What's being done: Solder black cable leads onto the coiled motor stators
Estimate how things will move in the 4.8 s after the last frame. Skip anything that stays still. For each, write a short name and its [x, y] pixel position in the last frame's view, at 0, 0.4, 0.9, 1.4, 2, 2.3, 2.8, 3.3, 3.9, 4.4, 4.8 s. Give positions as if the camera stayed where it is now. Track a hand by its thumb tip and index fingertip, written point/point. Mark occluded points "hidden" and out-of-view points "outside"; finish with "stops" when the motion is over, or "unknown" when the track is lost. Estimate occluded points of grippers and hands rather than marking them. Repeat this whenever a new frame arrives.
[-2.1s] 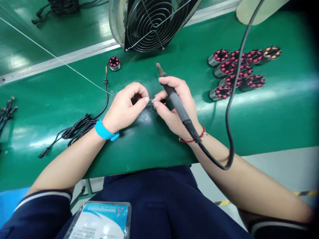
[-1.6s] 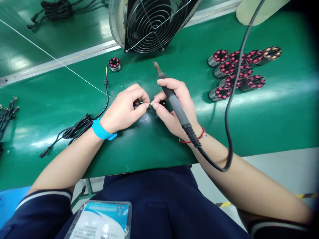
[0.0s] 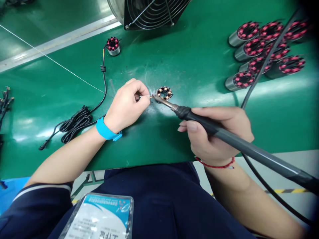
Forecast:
soldering iron: [229, 137] [227, 135] [220, 130] [178, 95] [173, 97] [176, 95] [181, 96] [178, 99] [209, 97] [232, 137] [232, 137]
silver solder wire: [80, 78] [81, 80] [79, 80] [72, 76] [68, 72] [65, 62] [65, 61] [68, 64] [72, 69] [81, 74] [86, 77]
left hand: [142, 97]/[145, 100] [143, 95]/[144, 98] [142, 95]/[144, 97] [142, 95]/[144, 97] [141, 93]/[143, 94] [146, 93]/[146, 96] [146, 97]/[149, 102] [143, 98]/[146, 102] stops
right hand: [181, 124]/[190, 112] [181, 124]/[189, 111] [179, 119]/[187, 99] [159, 100]/[153, 73] [158, 99]/[155, 77] [156, 97]/[156, 74] [157, 97]/[158, 73] [160, 101]/[153, 80] [177, 85]/[175, 64] [187, 124]/[194, 113] [186, 123]/[191, 113]

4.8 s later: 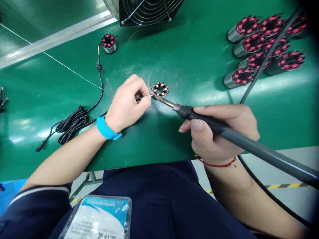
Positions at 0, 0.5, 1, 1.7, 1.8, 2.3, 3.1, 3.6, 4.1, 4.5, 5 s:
soldering iron: [232, 136] [228, 124] [202, 93] [168, 95] [170, 95] [165, 97] [164, 91] [163, 91] [176, 87] [162, 98] [158, 97]
copper-coiled stator: [160, 90] [160, 90] [158, 90] [157, 91] [159, 94] [155, 97] [156, 96] [154, 96] [153, 97] [152, 98] [150, 95]
silver solder wire: [80, 76] [79, 76] [70, 70] [61, 64] [59, 76] stops
left hand: [144, 97]/[144, 100] [145, 95]/[144, 100] [143, 96]/[144, 99] [142, 95]/[140, 99] [143, 94]/[140, 98] [146, 92]/[141, 99] [140, 93]/[142, 97] [140, 94]/[142, 98] [145, 93]/[143, 98] [140, 88]/[137, 98] [142, 92]/[138, 97]
right hand: [185, 122]/[190, 111] [183, 113]/[188, 92] [164, 92]/[159, 69] [156, 98]/[150, 72] [156, 98]/[151, 72] [156, 102]/[147, 78] [151, 95]/[144, 74] [152, 93]/[143, 75] [160, 93]/[159, 68] [152, 103]/[145, 81] [147, 96]/[141, 77]

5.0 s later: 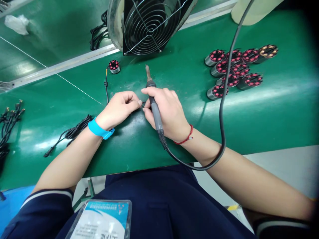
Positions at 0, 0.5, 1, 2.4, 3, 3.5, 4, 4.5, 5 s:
soldering iron: [155, 108] [157, 107] [157, 103] [181, 87] [175, 88] [187, 96] [183, 99] [203, 87] [201, 88]
copper-coiled stator: [148, 106] [150, 106] [147, 108] [115, 77] stops
bundled black cable: [79, 134] [79, 133] [79, 133] hidden [89, 130] [89, 130] [89, 130] [89, 130] [84, 127]
bunch of black cables: [101, 32] [101, 32] [101, 32] [69, 32] [35, 16] hidden hidden [104, 145] [104, 153]
left hand: [142, 104]/[138, 108] [139, 103]/[136, 108] [142, 106]/[141, 111] [105, 12]/[98, 7] outside unknown
right hand: [146, 107]/[141, 93] [147, 108]/[144, 93] [148, 104]/[143, 89] [167, 91]/[168, 73] [164, 88]/[164, 73] [168, 91]/[170, 73] [165, 97]/[166, 80] [181, 87]/[187, 63] [179, 86]/[184, 68]

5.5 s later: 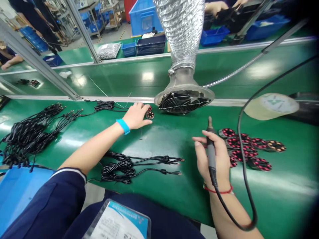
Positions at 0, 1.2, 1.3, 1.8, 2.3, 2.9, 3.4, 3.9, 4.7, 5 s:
soldering iron: [211, 153] [200, 151] [198, 150] [201, 150] [204, 158] [196, 165] [219, 162] [219, 161] [305, 207] [302, 200]
copper-coiled stator: [150, 116] [145, 90] stops
red-coiled stator: [149, 108] [149, 85] stops
bundled black cable with yellow lead: [104, 104] [104, 104] [119, 94] [121, 75] stops
bundled black cable: [104, 108] [104, 108] [118, 101] [114, 81] stops
bundled black cable: hidden hidden hidden hidden hidden hidden hidden [118, 140] [122, 134] [122, 134]
silver solder wire: [104, 92] [112, 85] [113, 84] [72, 72] [117, 97] [133, 120] [78, 132] [92, 113] [124, 116] [134, 122]
left hand: [150, 121]/[148, 107] [118, 88]/[114, 87] [119, 97]/[113, 98] [104, 58]/[100, 57] [155, 142]/[150, 146] [171, 158]/[165, 165] [116, 167]/[117, 153] [110, 142]/[112, 140] [157, 162]/[154, 162] [157, 157]/[153, 156]
right hand: [196, 143]/[201, 133] [187, 144]/[188, 134] [186, 143]/[187, 134] [189, 142]/[190, 133] [190, 144]/[189, 135] [175, 155]/[181, 144] [194, 148]/[207, 137] [197, 147]/[208, 137] [264, 177]/[274, 159] [265, 174]/[267, 160]

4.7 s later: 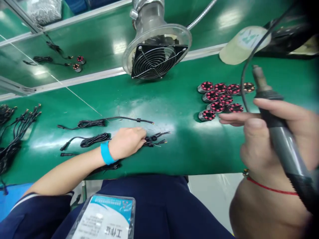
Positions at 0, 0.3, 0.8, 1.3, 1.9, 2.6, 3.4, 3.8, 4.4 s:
soldering iron: [282, 139] [274, 132] [204, 112] [168, 114] [166, 115] [164, 117] [165, 122] [174, 116] [179, 117]
red-coiled stator: [206, 116] [206, 116] [193, 110] [153, 115] [152, 116] [153, 120] [155, 120] [160, 116] [160, 116]
bundled black cable: [92, 123] [92, 123] [92, 123] [92, 123] [92, 123] [92, 123] [92, 123] [94, 123] [98, 120]
silver solder wire: [82, 100] [97, 104] [99, 95] [85, 100] [94, 99] [93, 103] [91, 98] [105, 89] [93, 96]
left hand: [143, 139]/[139, 140] [141, 134]/[138, 135] [145, 127]/[142, 128] [143, 115]/[144, 114] [144, 117]/[144, 119] [143, 118]/[143, 122] [143, 112]/[140, 116] [145, 130]/[145, 131] [148, 123]/[147, 126]
right hand: [243, 122]/[253, 99] [241, 118]/[244, 103] [191, 114]/[187, 103] [155, 121]/[158, 106] [148, 123]/[157, 106] [150, 123]/[150, 113] [157, 125]/[153, 112] [166, 120]/[163, 103] [158, 117]/[168, 102]

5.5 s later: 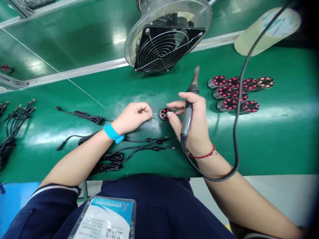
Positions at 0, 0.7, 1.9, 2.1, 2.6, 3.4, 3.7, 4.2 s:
soldering iron: [188, 113] [219, 128] [214, 126] [201, 124] [172, 119] [173, 120] [176, 120] [172, 122]
silver solder wire: [85, 92] [89, 96] [95, 99] [94, 99] [90, 96] [90, 92] [95, 89] [93, 94]
right hand: [167, 116]/[176, 99] [186, 115]/[186, 108] [185, 116]/[183, 110] [175, 115]/[177, 101] [158, 116]/[155, 101] [157, 118]/[156, 104] [157, 119]/[161, 102] [158, 118]/[155, 105]

